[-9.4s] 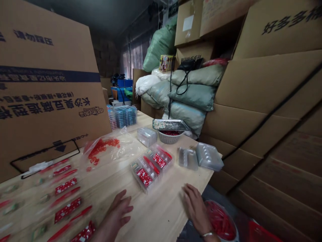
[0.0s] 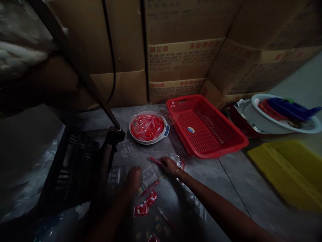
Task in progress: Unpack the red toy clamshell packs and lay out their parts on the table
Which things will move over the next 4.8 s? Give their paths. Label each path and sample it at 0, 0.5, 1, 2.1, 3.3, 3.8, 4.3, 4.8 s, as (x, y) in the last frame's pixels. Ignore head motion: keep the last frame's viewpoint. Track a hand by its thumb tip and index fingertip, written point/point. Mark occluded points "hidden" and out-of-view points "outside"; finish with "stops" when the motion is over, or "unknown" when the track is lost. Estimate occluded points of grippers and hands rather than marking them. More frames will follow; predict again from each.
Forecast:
clear plastic blister tray: (149, 177) (150, 170) stops
clear plastic blister tray: (194, 200) (194, 200) (194, 200) (198, 199) (219, 193) stops
clear plastic blister tray: (117, 177) (117, 177) (117, 177) (117, 177) (123, 180) (168, 204) (184, 194) (186, 198)
red toy pen: (156, 161) (158, 158) (149, 163) stops
red toy pen: (151, 187) (151, 187) (154, 183) (201, 193) (223, 186) stops
red toy pen: (166, 218) (166, 218) (166, 218) hidden hidden (189, 207) (194, 203) (198, 200)
left hand: (138, 174)/(142, 173) (142, 161)/(146, 156) (148, 189)/(150, 193) (182, 201)/(183, 196) (126, 194)/(128, 192) (179, 219)/(176, 212) (198, 210)/(190, 202) (179, 208)/(182, 199)
right hand: (162, 165)/(160, 164) (164, 160)/(161, 159) (155, 171)/(154, 173) (210, 202)/(207, 201) (176, 222)/(172, 218) (197, 217)/(195, 215) unknown

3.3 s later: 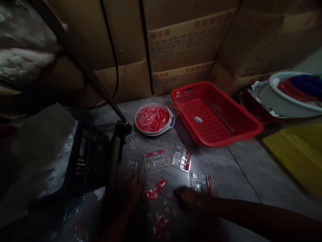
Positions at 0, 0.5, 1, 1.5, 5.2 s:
clear plastic blister tray: (133, 169) (175, 189) (191, 181) (192, 185) (193, 188)
red toy pen: hidden (196, 192) (200, 189) (204, 186) (190, 179)
red dotted toy piece: (160, 225) hidden hidden hidden (191, 166)
left hand: (136, 180)/(137, 179) (186, 202)/(182, 196) (205, 195)/(197, 188) (186, 193)/(188, 186) (148, 193)/(150, 194)
right hand: (183, 205)/(179, 202) (203, 201)/(201, 199) unknown

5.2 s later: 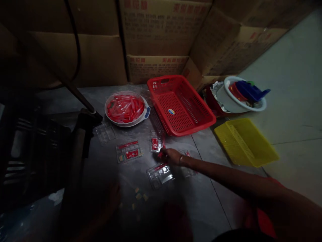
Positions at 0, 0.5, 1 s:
left hand: (120, 188)/(122, 189) (124, 183)/(125, 182) (127, 185)/(127, 181)
right hand: (155, 166)/(154, 162) (183, 166)/(183, 165) (182, 168)/(178, 166)

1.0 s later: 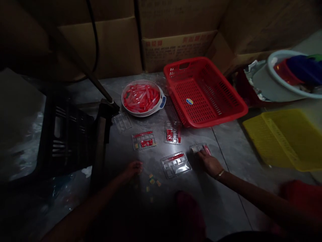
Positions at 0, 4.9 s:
left hand: (142, 169)/(142, 166) (133, 140)/(132, 142)
right hand: (198, 160)/(193, 157) (180, 157)/(174, 154)

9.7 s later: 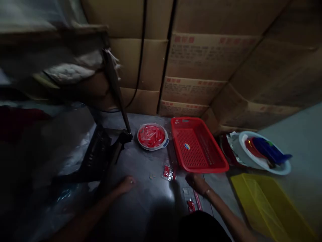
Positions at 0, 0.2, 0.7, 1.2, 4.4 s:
clear plastic blister tray: (191, 200) (191, 200) (192, 199) (192, 196) (185, 199)
red toy pen: (197, 200) (197, 200) (199, 196) hidden (189, 198)
left hand: (138, 183)/(137, 185) (154, 175)/(152, 174) (155, 176)/(157, 177) (155, 179)/(154, 180) (147, 184)/(145, 181)
right hand: (189, 180)/(186, 183) (200, 216)/(196, 214) (200, 200)/(199, 198) (189, 206)/(199, 192) (160, 180)/(158, 180)

